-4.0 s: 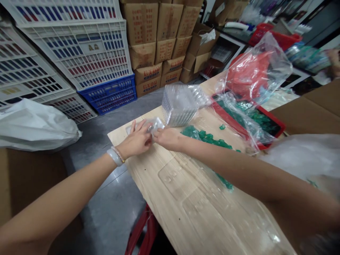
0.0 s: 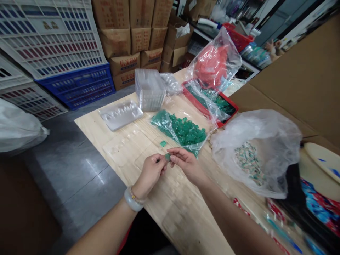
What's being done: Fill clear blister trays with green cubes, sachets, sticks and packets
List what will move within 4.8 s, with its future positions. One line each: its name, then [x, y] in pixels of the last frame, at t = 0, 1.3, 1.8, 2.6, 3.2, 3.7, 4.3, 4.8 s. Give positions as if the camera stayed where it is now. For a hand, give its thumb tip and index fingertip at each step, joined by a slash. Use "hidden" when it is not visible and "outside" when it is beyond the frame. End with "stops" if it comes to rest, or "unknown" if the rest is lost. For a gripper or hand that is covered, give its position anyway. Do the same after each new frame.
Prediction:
green cube: [167, 157] [159, 150] [163, 150] stops
handful of green cubes: hidden hidden [152, 154] [164, 162] [212, 186] [218, 168] [189, 151] [187, 161]
left hand: [169, 157]/[167, 164] [146, 161]/[152, 154] [156, 157]/[157, 150] [167, 166]/[170, 155] [222, 191]/[214, 177] [230, 172]/[222, 163] [198, 152]/[194, 149] unknown
right hand: [172, 158]/[169, 152] [159, 151]/[156, 146] [168, 158]/[164, 153] [171, 164]/[164, 159] [219, 170]/[213, 168] [226, 166]/[220, 167] [250, 95]/[245, 96] [254, 97]/[248, 98]

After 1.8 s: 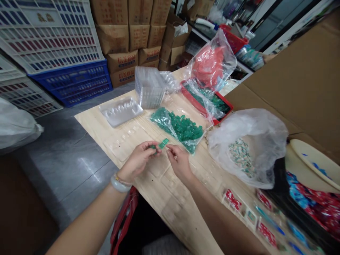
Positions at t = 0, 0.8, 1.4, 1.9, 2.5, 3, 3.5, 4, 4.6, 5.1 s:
green cube: hidden hidden hidden hidden hidden hidden [186, 162] [166, 150] [161, 153] [163, 157]
green cube: hidden hidden hidden hidden hidden hidden hidden hidden [151, 159] [164, 170]
handful of green cubes: [153, 148] [165, 155] [209, 173] [214, 158] [188, 145] [186, 154] [183, 163] [146, 163] [149, 160] hidden
left hand: [157, 150]/[158, 144] [167, 158]/[170, 148] [217, 177]/[211, 166] [225, 162]/[218, 154] [196, 145]/[193, 143] unknown
right hand: [168, 152]/[164, 147] [171, 157]/[165, 152] [215, 161]/[209, 160] [221, 157]/[216, 158] [243, 94]/[240, 95] [247, 95]/[242, 97] [188, 168]/[183, 158] [168, 154]/[163, 151] [161, 156]/[154, 148] [167, 174]/[164, 177]

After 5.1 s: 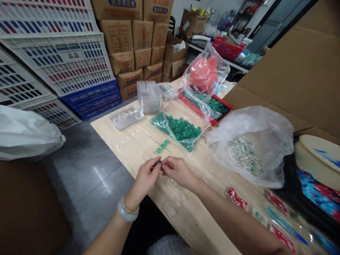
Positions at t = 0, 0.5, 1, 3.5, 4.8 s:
green cube: [160, 163] [162, 172] [153, 157] hidden [161, 147]
left hand: [161, 166]/[162, 158] [165, 170]/[167, 171] [148, 163]/[149, 152] [167, 148]/[174, 144] [157, 156]/[157, 151]
right hand: [163, 167]/[161, 169] [164, 173]/[163, 167] [155, 158]/[155, 156] [161, 164]/[157, 159] [180, 148]/[176, 146]

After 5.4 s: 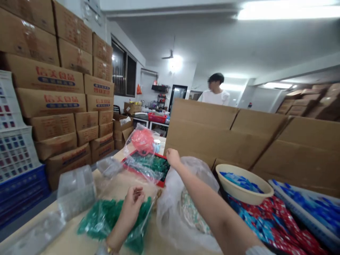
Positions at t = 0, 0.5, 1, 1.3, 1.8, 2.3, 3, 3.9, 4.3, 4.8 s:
green cube: hidden hidden hidden hidden [132, 190] outside outside outside stops
left hand: [144, 190]/[142, 190] [134, 194]/[130, 170] [114, 211]/[116, 203] [129, 195]/[131, 195] [90, 212]/[96, 206] outside outside outside outside outside
right hand: [168, 152]/[164, 150] [225, 192]/[271, 164] [172, 200]/[165, 191] [137, 196]/[131, 195] [133, 193]/[128, 192] outside outside outside outside outside

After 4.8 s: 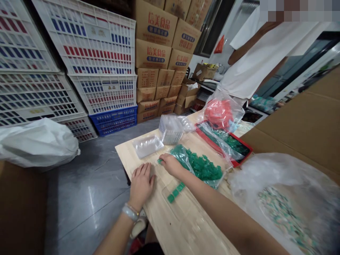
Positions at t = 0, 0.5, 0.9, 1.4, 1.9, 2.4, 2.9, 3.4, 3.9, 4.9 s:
green cube: hidden hidden hidden hidden hidden [195, 170] [156, 166] [161, 166] stops
green cube: hidden hidden hidden hidden hidden hidden hidden [149, 175] [160, 178] [157, 168]
left hand: [153, 175]/[152, 164] [153, 176]/[152, 164] [154, 175]/[153, 163] [186, 153]/[188, 149] [201, 146]/[204, 143] [195, 172]/[195, 174] [148, 172]/[150, 166] [149, 175]/[152, 168] [155, 181]/[158, 180] [157, 180]/[157, 179]
right hand: [162, 162]/[158, 160] [159, 160]/[157, 159] [158, 162]/[158, 160] [200, 151]/[197, 149] [208, 153]/[205, 147] [197, 174]/[194, 168] [159, 166]/[154, 165] [161, 169]/[158, 161] [161, 178]/[159, 175] [188, 150]/[186, 150]

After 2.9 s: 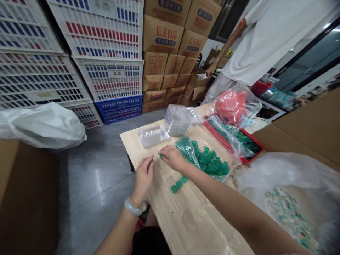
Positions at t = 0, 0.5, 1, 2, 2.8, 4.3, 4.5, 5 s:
green cube: hidden [153, 164] [165, 168] [161, 158] stops
green cube: hidden hidden hidden hidden hidden [209, 152] [203, 155] [153, 162]
handful of green cubes: hidden hidden hidden hidden hidden [203, 157] [187, 172] [143, 179]
left hand: [152, 161]/[155, 156] [153, 164]/[157, 157] [160, 170]/[162, 169] [161, 170]/[161, 169] [242, 154]/[243, 154] [206, 149]/[207, 152] [187, 158]/[192, 165] [141, 168]/[148, 171]
right hand: [163, 156]/[158, 155] [166, 159]/[162, 151] [166, 168]/[164, 165] [195, 142]/[192, 142] [241, 154]/[240, 155] [211, 155]/[208, 149] [203, 156]/[200, 152] [156, 163]/[152, 162]

